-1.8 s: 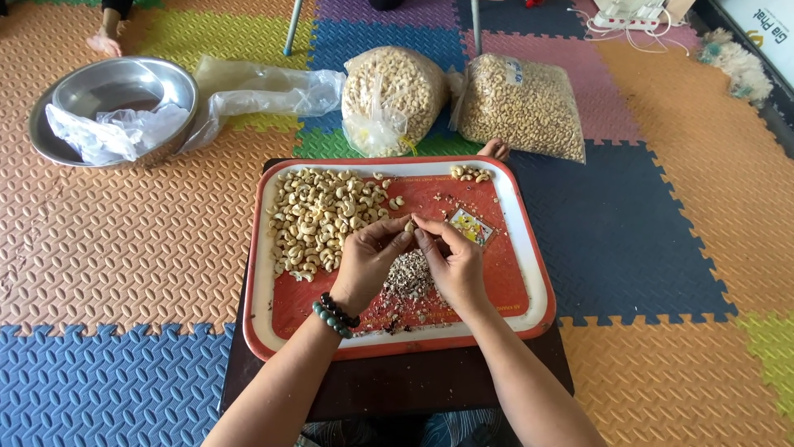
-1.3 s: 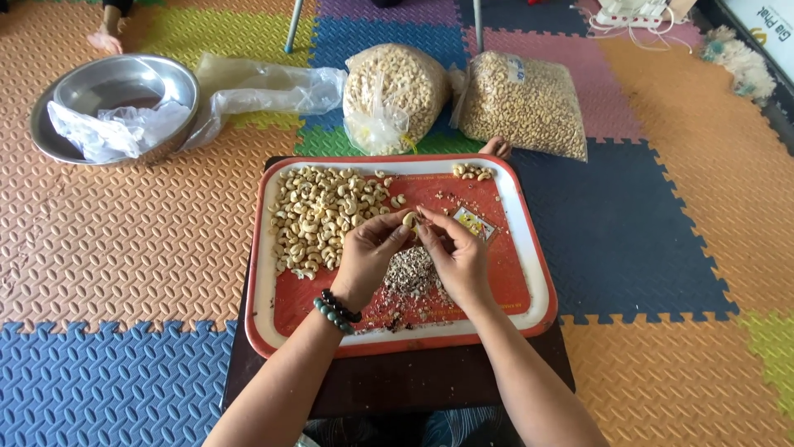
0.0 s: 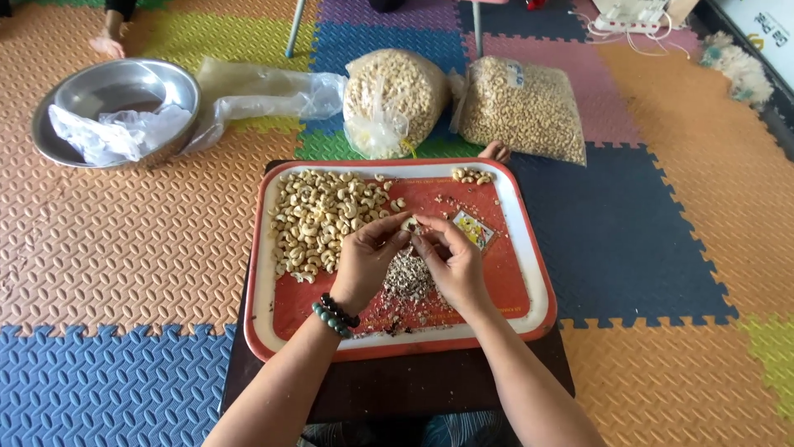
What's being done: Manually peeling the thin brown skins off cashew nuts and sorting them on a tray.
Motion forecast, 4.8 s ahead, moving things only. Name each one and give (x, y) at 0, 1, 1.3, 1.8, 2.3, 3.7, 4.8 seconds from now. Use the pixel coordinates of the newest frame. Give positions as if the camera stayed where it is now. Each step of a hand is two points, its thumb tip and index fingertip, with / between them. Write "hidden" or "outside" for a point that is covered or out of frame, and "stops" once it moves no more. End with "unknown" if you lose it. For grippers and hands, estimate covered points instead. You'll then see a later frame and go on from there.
left hand: (406, 233)/(406, 211) (402, 229)/(402, 216) (403, 230)/(402, 218) (389, 221)/(397, 227) (405, 232)/(403, 213) (403, 236)/(402, 218) (405, 236)/(404, 220)

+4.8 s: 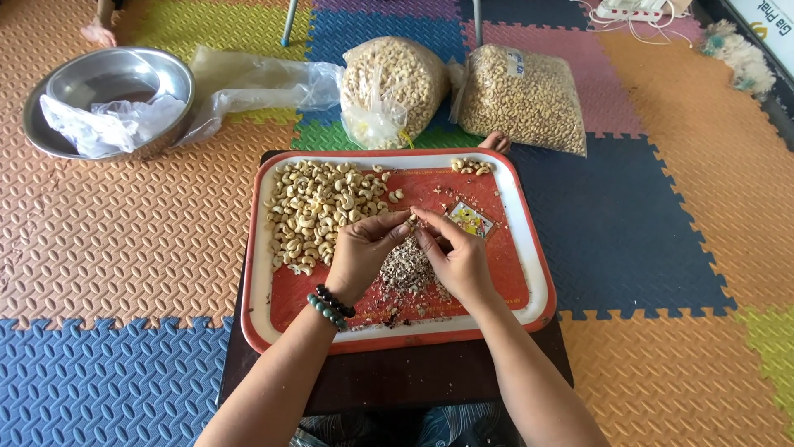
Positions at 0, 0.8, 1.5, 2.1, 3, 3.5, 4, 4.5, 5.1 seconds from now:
left hand: (406, 229)/(405, 213) (402, 223)/(405, 208) (405, 224)/(408, 210) (404, 225)/(408, 215) (402, 225)/(403, 218) (399, 230)/(403, 222) (400, 231)/(401, 220) (403, 235)/(404, 228) (401, 243)/(402, 238)
right hand: (418, 228)/(414, 207) (417, 229)/(413, 206) (417, 228)/(414, 206) (418, 230)/(411, 210) (424, 230)/(412, 216) (422, 235)/(412, 221) (415, 239)/(409, 217) (426, 238)/(410, 225) (425, 245)/(406, 231)

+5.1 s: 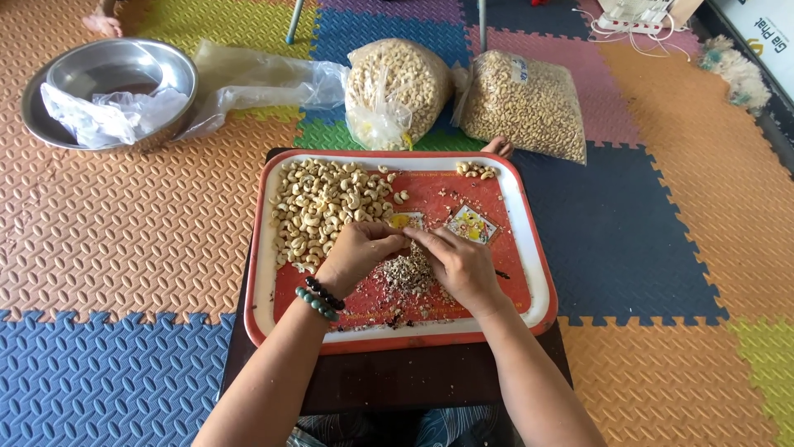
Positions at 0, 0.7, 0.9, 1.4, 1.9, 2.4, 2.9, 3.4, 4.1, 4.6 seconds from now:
small dark peeling knife: hidden hidden hidden hidden (462, 223) (508, 175) (449, 209) (437, 235) stops
cashew nut: hidden hidden hidden hidden hidden (500, 166) (416, 210) (409, 217) stops
left hand: (404, 240)/(405, 235) (401, 235)/(403, 229) (400, 232)/(402, 227) (402, 236)/(406, 230) (406, 233)/(407, 216) (377, 212)/(377, 193) (405, 227)/(404, 209) (400, 219)/(401, 209) (403, 223)/(406, 219) (404, 223)/(407, 218)
right hand: (427, 243)/(409, 228) (423, 240)/(413, 225) (422, 242)/(411, 225) (424, 239)/(413, 225) (445, 215)/(437, 200) (502, 181)/(504, 148) (427, 210)/(435, 164) (421, 232)/(415, 210) (420, 233)/(412, 223) (425, 229)/(416, 215)

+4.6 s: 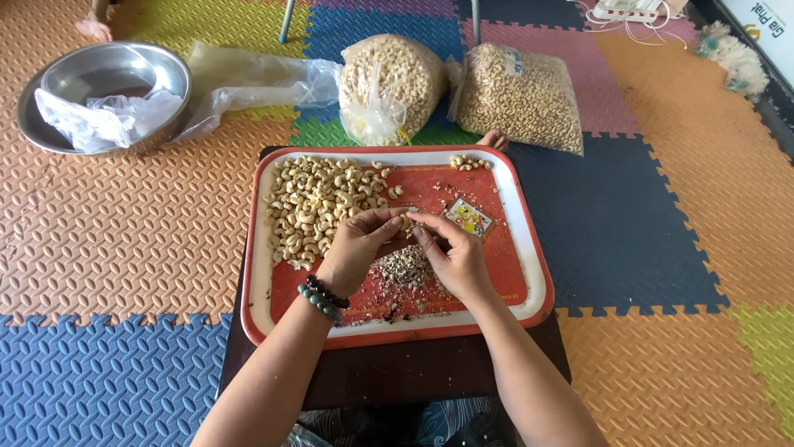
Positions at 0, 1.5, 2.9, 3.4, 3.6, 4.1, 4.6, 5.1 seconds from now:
small dark peeling knife: (433, 233) (434, 237) (430, 235) (435, 233) (432, 235) (431, 237) (504, 163) (491, 163)
left hand: (397, 220)/(400, 215) (410, 232)/(399, 193) (406, 231)/(394, 194) (407, 233)/(394, 199) (412, 234)/(401, 209) (410, 235)/(403, 215) (375, 211)/(370, 188) (390, 222)/(393, 200)
right hand: (417, 225)/(408, 211) (418, 234)/(413, 211) (417, 234)/(409, 216) (423, 226)/(413, 214) (419, 230)/(411, 212) (416, 231)/(410, 215) (498, 174)/(510, 144) (482, 171)/(489, 138)

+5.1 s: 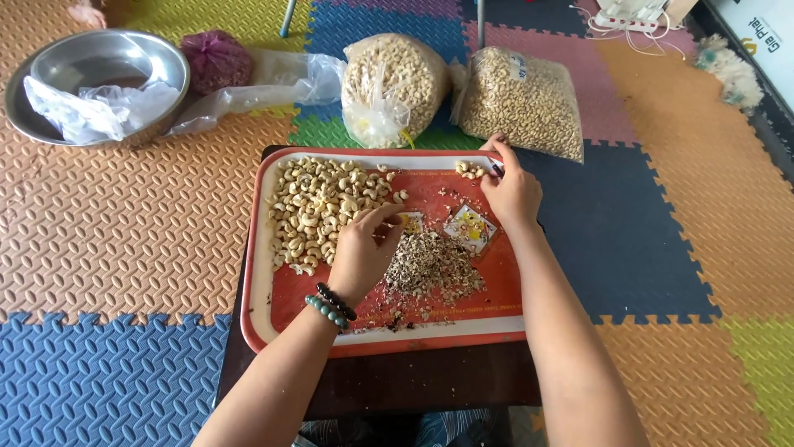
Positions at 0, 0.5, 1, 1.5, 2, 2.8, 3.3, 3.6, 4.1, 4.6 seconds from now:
small dark peeling knife: (496, 170) (445, 227) (448, 238) (467, 233) (444, 234) (440, 241) stops
cashew nut: (480, 173) (424, 221) (423, 233) (416, 228) (412, 218) (417, 227) (421, 230) (423, 228) stops
left hand: (398, 227)/(401, 205) (405, 227)/(410, 215) (416, 235)/(416, 225) (407, 229)/(417, 223) (408, 223)/(405, 211) (414, 233)/(412, 222) (415, 234)/(411, 225) (423, 235)/(421, 226) (409, 227)/(407, 220) (417, 230)/(415, 227)
right hand: (487, 177)/(495, 145) (423, 232)/(435, 174) (421, 241)/(431, 194) (435, 235)/(452, 191) (430, 234)/(425, 211) (426, 239)/(420, 217) (427, 238)/(425, 227) (430, 232)/(426, 226) (425, 236)/(422, 210) (432, 233)/(425, 220)

